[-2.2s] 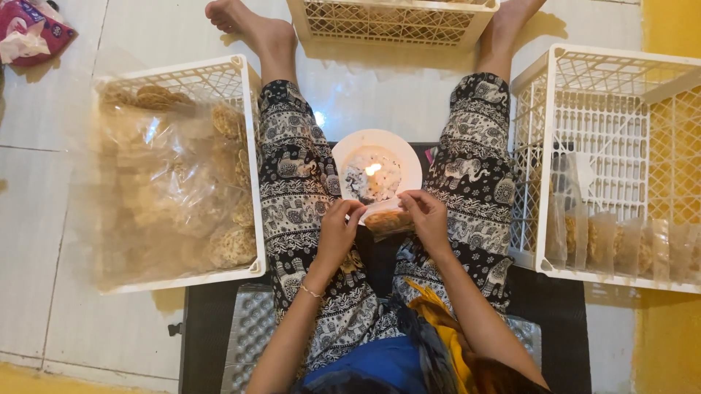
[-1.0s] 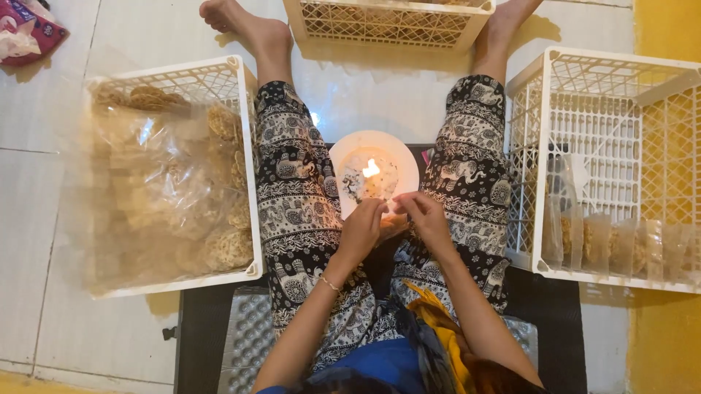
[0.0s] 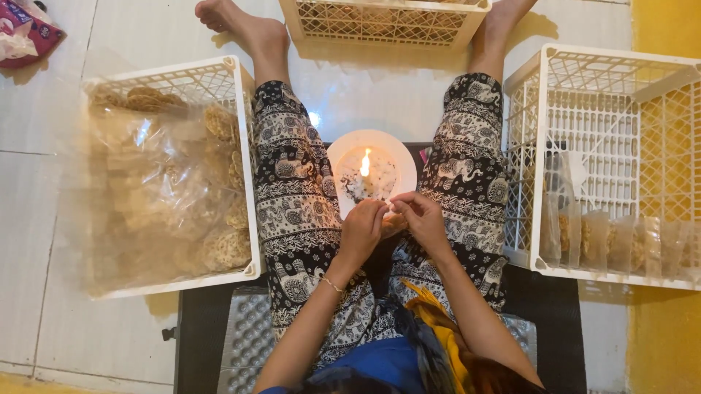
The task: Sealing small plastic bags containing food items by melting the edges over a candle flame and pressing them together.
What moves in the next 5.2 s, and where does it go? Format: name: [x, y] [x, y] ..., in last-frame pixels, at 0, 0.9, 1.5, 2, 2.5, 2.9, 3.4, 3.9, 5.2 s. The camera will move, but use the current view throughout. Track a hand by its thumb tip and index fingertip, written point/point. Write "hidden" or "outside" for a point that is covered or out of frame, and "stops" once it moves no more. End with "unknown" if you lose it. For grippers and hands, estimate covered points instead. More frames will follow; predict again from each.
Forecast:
small clear plastic bag of round crackers: [392, 222] [389, 221] [387, 221] [385, 222] [377, 225] [385, 227] [381, 224] [375, 222] [367, 226]
left hand: [388, 208]/[385, 210] [379, 213]/[374, 215] [371, 216]/[368, 219] [365, 219]/[363, 227] [354, 213]/[353, 220] [381, 208]/[379, 208] [375, 205]/[374, 214] [350, 203]/[346, 202] [336, 209]/[339, 216]
right hand: [393, 203]/[391, 200] [402, 196]/[400, 199] [402, 196]/[399, 198] [402, 199]/[399, 198] [397, 201]/[393, 200] [382, 204]/[379, 204] [383, 210]/[379, 208] [388, 199]/[384, 203] [368, 191]/[367, 193]

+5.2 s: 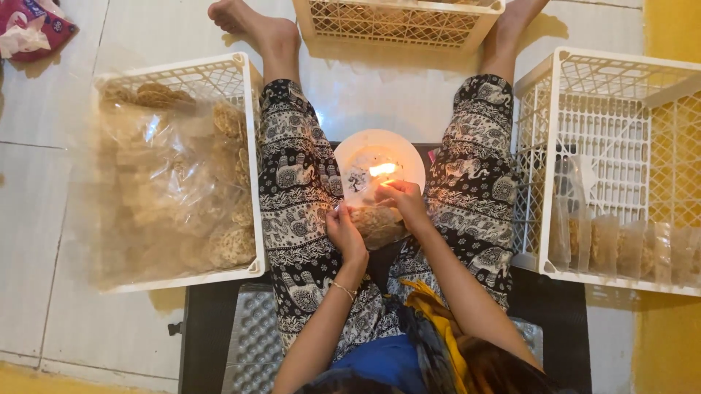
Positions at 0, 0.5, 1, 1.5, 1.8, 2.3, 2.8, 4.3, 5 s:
left hand: [346, 205]/[348, 213] [342, 199]/[347, 205] [343, 196]/[348, 203] [341, 195]/[345, 200] [342, 193]/[346, 200] [343, 190]/[348, 197] [347, 187]/[350, 195] [362, 199]/[364, 207] [359, 200]/[360, 207]
right hand: [377, 188]/[376, 190] [375, 183]/[373, 186] [374, 182]/[373, 186] [377, 182]/[374, 184] [379, 181]/[375, 183] [380, 181]/[378, 183] [386, 181]/[382, 182] [396, 188]/[393, 190] [395, 190]/[393, 193]

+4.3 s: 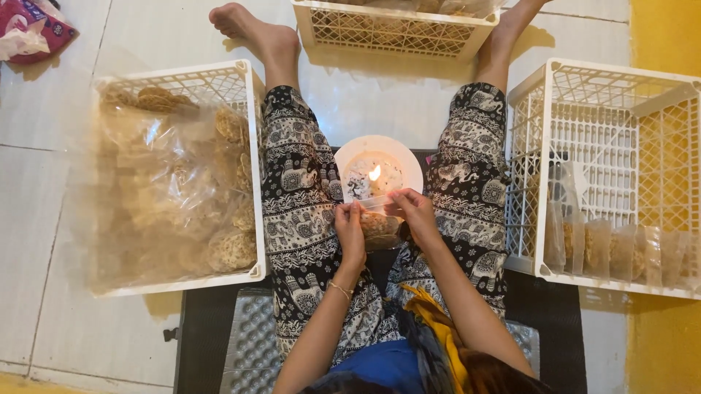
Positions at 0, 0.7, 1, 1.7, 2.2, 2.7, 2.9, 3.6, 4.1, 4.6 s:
small clear plastic bag of round crackers: [379, 225] [379, 225] [380, 224] [365, 219] [362, 214] [362, 210] [362, 210] [364, 208] [367, 217] [367, 217]
left hand: [359, 202]/[361, 209] [357, 203]/[358, 210] [355, 206]/[357, 210] [339, 196]/[346, 203] [333, 190]/[342, 195] [333, 187]/[341, 193] [334, 186]/[342, 191] [339, 184]/[345, 190] [345, 195]/[350, 200] [346, 195]/[351, 202]
right hand: [393, 192]/[390, 194] [392, 194]/[390, 196] [390, 193]/[389, 196] [379, 189]/[379, 195] [373, 184]/[373, 188] [375, 182]/[375, 184] [376, 181]/[375, 185] [383, 181]/[381, 184] [400, 200]/[398, 202] [402, 202]/[403, 206]

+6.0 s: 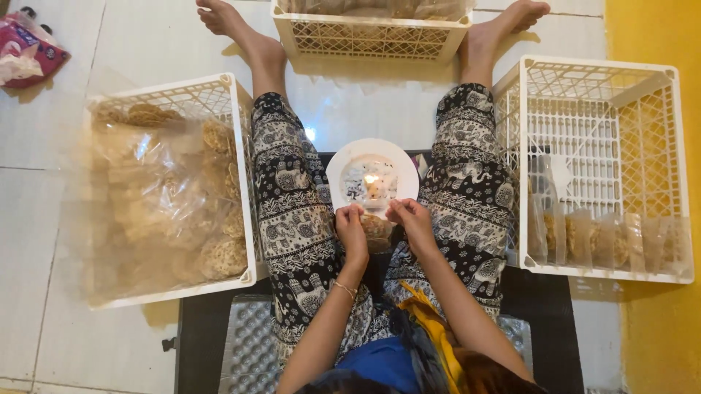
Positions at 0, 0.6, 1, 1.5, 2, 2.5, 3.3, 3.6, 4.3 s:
small clear plastic bag of round crackers: [377, 229] [376, 235] [374, 238] [372, 238] [368, 243] [362, 250] [357, 239] [351, 236] [341, 233]
white plate with a lit candle: [372, 182] [372, 182] [372, 182] [372, 182] [371, 188] [357, 194] [348, 196] stops
left hand: [357, 207]/[362, 213] [348, 217]/[354, 223] [350, 218]/[353, 226] [347, 221]/[353, 226] [347, 232]/[352, 238] [341, 237]/[345, 245] [330, 220]/[336, 227] [324, 216]/[329, 222] [312, 211]/[318, 217]
right hand: [393, 201]/[392, 206] [385, 205]/[385, 209] [375, 211]/[377, 215] [382, 205]/[380, 209] [400, 207]/[419, 191] [389, 214]/[405, 185] [376, 208]/[366, 210] [362, 206]/[358, 213] [354, 208]/[350, 213]

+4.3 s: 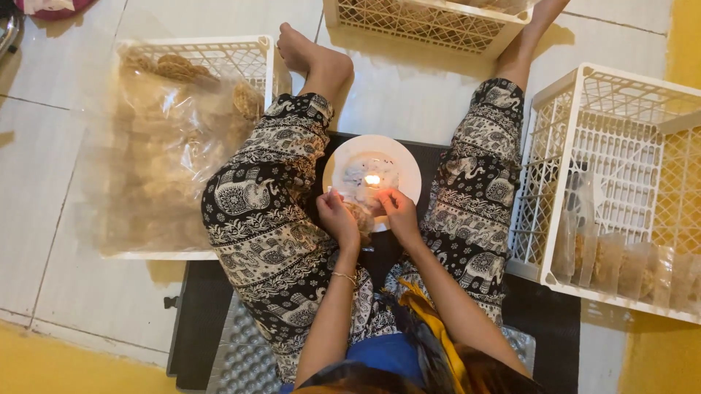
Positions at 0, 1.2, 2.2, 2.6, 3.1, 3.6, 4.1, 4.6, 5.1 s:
small clear plastic bag of round crackers: [359, 218] [359, 210] [364, 212] [364, 212] [374, 221] [378, 225] [381, 225] [380, 225] [376, 221]
left hand: [333, 191]/[338, 198] [333, 179]/[339, 186] [341, 179]/[345, 185] [340, 181]/[344, 187] [347, 195]/[353, 203] [357, 196]/[361, 203] [363, 199]/[366, 208] [359, 197]/[363, 206] [354, 195]/[358, 204]
right hand: [377, 195]/[372, 199] [382, 188]/[375, 193] [387, 188]/[381, 194] [387, 190]/[380, 193] [391, 194]/[387, 198] [388, 200]/[386, 201] [383, 199]/[385, 197] [387, 197]/[387, 201] [393, 194]/[389, 203]

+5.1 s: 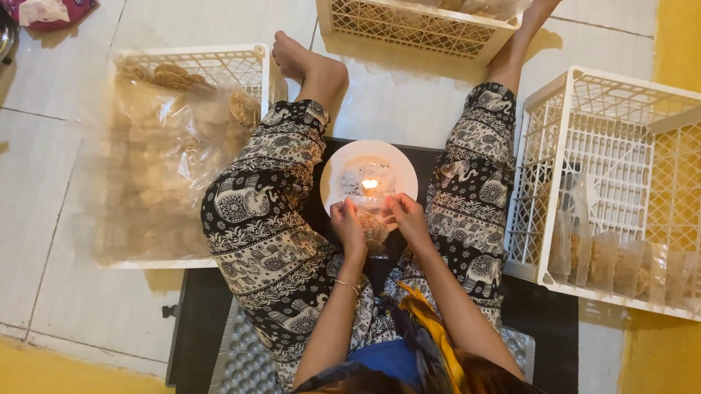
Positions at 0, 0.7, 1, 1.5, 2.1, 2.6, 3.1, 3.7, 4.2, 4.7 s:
left hand: [351, 200]/[355, 208] [339, 188]/[344, 196] [339, 188]/[344, 195] [340, 186]/[345, 193] [347, 186]/[350, 195] [352, 189]/[356, 197] [353, 195]/[357, 203] [359, 200]/[360, 206] [362, 200]/[365, 209] [363, 203]/[366, 211]

